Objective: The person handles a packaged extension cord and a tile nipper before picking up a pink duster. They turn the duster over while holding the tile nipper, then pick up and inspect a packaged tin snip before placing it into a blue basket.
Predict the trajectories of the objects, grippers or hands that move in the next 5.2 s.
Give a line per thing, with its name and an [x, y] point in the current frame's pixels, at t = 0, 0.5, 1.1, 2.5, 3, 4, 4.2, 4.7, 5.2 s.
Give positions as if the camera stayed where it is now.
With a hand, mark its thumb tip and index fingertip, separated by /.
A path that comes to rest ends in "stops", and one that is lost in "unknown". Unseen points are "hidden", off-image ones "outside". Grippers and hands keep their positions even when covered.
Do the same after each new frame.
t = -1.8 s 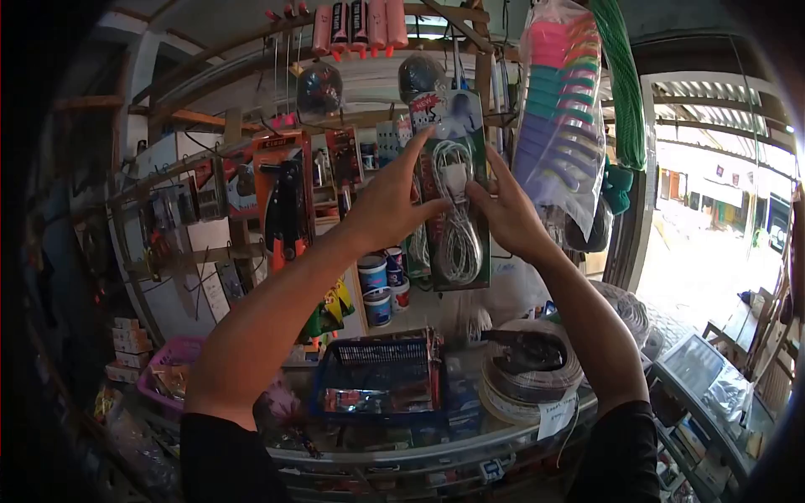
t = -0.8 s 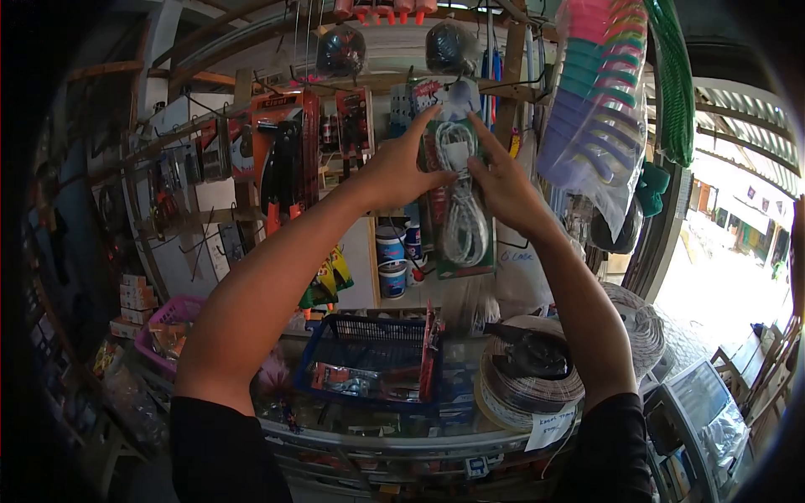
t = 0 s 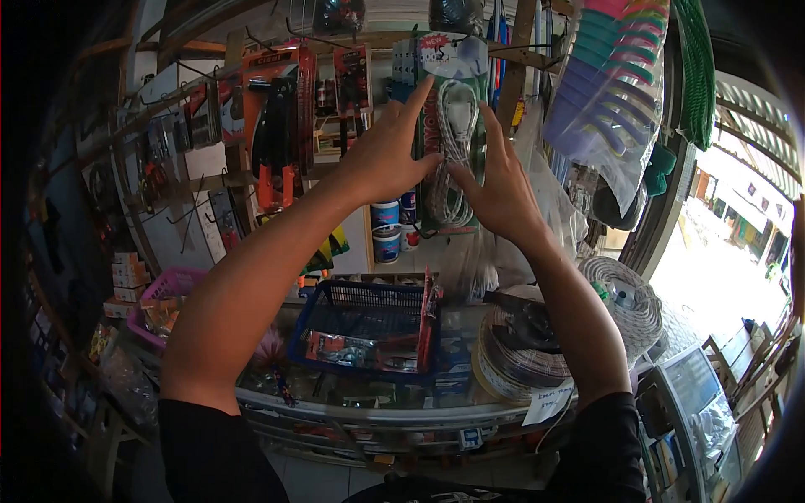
packaged white extension cord on green card: [452, 145] [331, 180] stops
red packaged tile nipper: [426, 317] [426, 317] [426, 317] [417, 318] [398, 313] [253, 362] [215, 375] [180, 384] [192, 349]
pink feather duster: [270, 353] [270, 353] [270, 353] [270, 353] [270, 353] [270, 353] [270, 353] [243, 334] [235, 383]
left hand: [436, 160]/[425, 81] [418, 247]/[419, 166] [367, 359]/[370, 329] [426, 315]/[418, 308] [393, 311]/[399, 306] [246, 369]/[281, 358] [210, 381]/[239, 368] [179, 385]/[206, 369] [204, 372]/[226, 350]
right hand: [454, 169]/[486, 107] [441, 254]/[460, 172] [388, 363]/[389, 314] [428, 342]/[434, 315] [411, 354]/[438, 318] [314, 377]/[321, 362] [274, 387]/[281, 367] [261, 382]/[267, 368] [278, 431]/[284, 417]

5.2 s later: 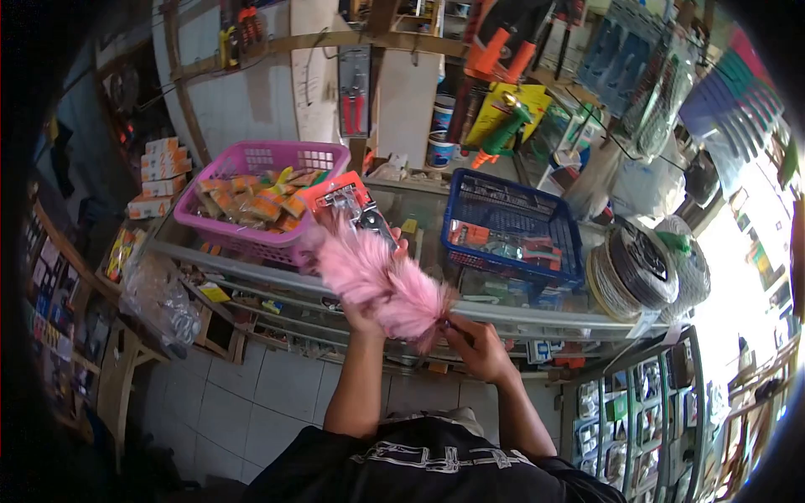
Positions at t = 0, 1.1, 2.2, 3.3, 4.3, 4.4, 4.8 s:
red packaged tile nipper: [361, 230] [367, 277] [373, 237] [398, 278] [382, 277] [386, 279] [400, 282]
pink feather duster: [380, 279] [410, 228] [391, 320] [420, 216] [375, 241] [445, 192] [399, 212]
left hand: [349, 266]/[382, 234] [337, 281]/[374, 272] [335, 239]/[386, 221] [363, 273]/[388, 262] [343, 277]/[373, 261] [345, 274]/[385, 256] [390, 265]/[374, 240]
right hand: [448, 337]/[446, 319] [468, 295]/[473, 283] [465, 333]/[464, 317] [480, 285]/[486, 268] [451, 300]/[458, 282] [445, 297]/[453, 280] [419, 324]/[421, 306]

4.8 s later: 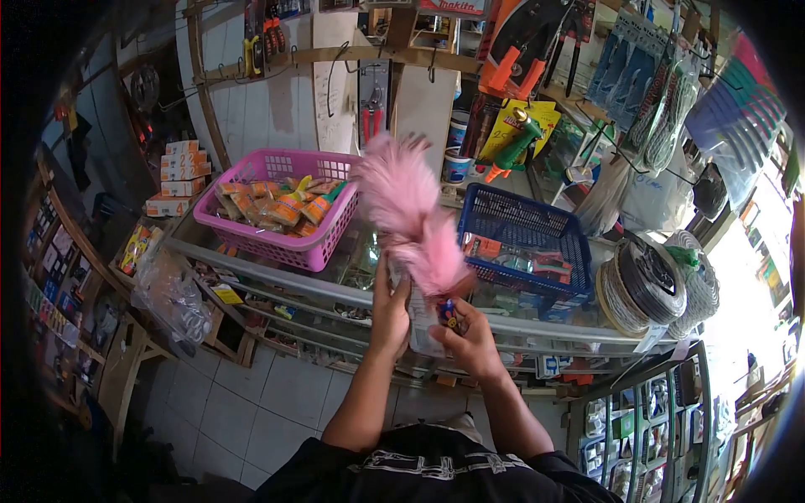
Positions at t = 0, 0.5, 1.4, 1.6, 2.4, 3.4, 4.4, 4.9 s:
red packaged tile nipper: [413, 289] [412, 273] [367, 262] [383, 272] [394, 281] [397, 255] [370, 293] [368, 308]
pink feather duster: [414, 221] [457, 211] [398, 292] [401, 280] [429, 243] [375, 322] [353, 262] [350, 275]
left hand: [404, 272]/[389, 248] [378, 276]/[413, 260] [325, 264]/[378, 241] [344, 273]/[388, 253] [349, 283]/[402, 270] [356, 260]/[412, 235] [331, 306]/[369, 289] [335, 312]/[370, 296]
right hand: [430, 329]/[432, 313] [443, 314]/[439, 307] [461, 339]/[461, 335] [471, 323]/[469, 325] [495, 302]/[495, 304] [458, 341]/[458, 337] [425, 296]/[428, 300] [422, 299]/[423, 309]

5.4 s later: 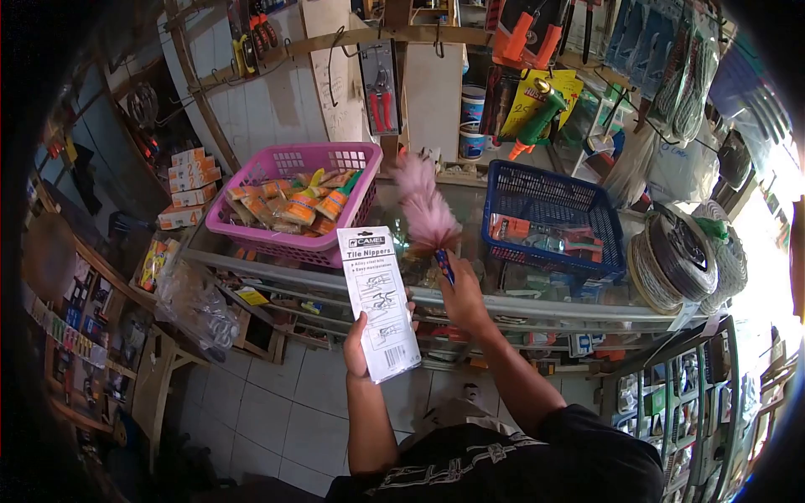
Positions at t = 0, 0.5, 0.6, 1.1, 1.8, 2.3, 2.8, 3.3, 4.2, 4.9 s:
red packaged tile nipper: [379, 303] [387, 304] [391, 295] [492, 195] [636, 25] outside outside outside outside outside
left hand: [360, 311]/[388, 284] [368, 319]/[397, 294] [370, 315]/[401, 286] [476, 248]/[462, 204] [610, 98]/[606, 14] unknown
right hand: [440, 278]/[446, 251] [434, 283]/[445, 257] [435, 307]/[446, 271] [495, 296]/[498, 231] [627, 114]/[622, 65] outside outside outside outside outside

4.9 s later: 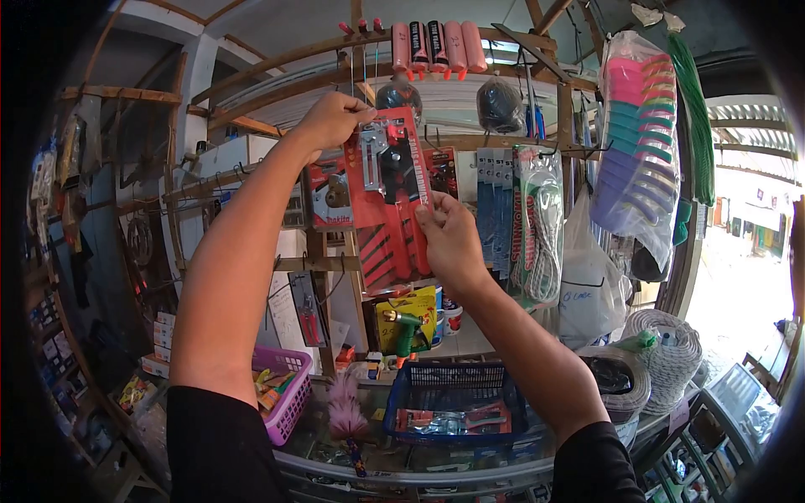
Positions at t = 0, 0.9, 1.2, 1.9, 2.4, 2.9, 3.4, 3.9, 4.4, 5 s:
red packaged tile nipper: [390, 199] [404, 197] [389, 203] [391, 199] [390, 212] [389, 211] [385, 269] stops
left hand: [375, 114]/[372, 122] [372, 119]/[379, 126] [378, 121]/[381, 120] [376, 120]/[379, 123] [378, 130]/[378, 136] [374, 143]/[357, 134] [387, 296]/[392, 266] [409, 423]/[413, 412] [391, 409]/[396, 394] [387, 411]/[392, 407]
right hand: [418, 207]/[412, 205] [439, 178]/[422, 187] [417, 208]/[406, 203] [412, 218]/[410, 209] [413, 219]/[405, 211] [406, 229]/[407, 222] [409, 273]/[420, 242] [435, 405]/[428, 392] [450, 431]/[441, 406] [452, 430]/[448, 408]

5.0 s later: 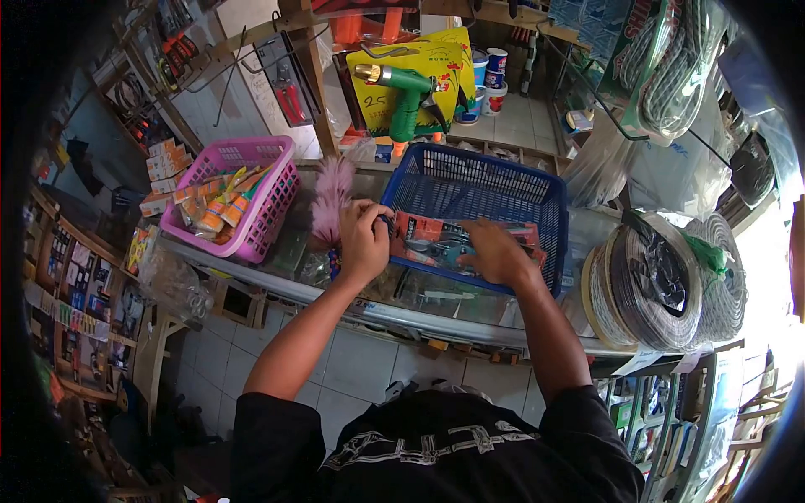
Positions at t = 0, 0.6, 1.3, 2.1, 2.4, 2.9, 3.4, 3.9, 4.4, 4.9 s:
packaged tin snip with teal and pink handles: [463, 246] [461, 240] [476, 197] [478, 208] stops
packaged tin snip with teal and pink handles: hidden hidden [462, 245] [462, 245] [453, 244] [456, 231] [384, 233] [242, 304] [207, 341] [193, 325]
left hand: [378, 221]/[386, 214] [392, 221]/[391, 211] [402, 221]/[401, 213] [411, 233]/[417, 216] [402, 219]/[412, 196] [387, 208]/[381, 182] [332, 235]/[349, 226] [261, 291]/[291, 272] [227, 324]/[245, 294] [230, 322]/[253, 293]
right hand: [462, 260]/[464, 224] [471, 245]/[471, 211] [477, 206]/[473, 173] [467, 268]/[447, 220] [466, 270]/[458, 222] [468, 257]/[459, 208] [421, 250]/[405, 177] [264, 287]/[284, 234] [304, 271]/[319, 233] [330, 267]/[338, 239]

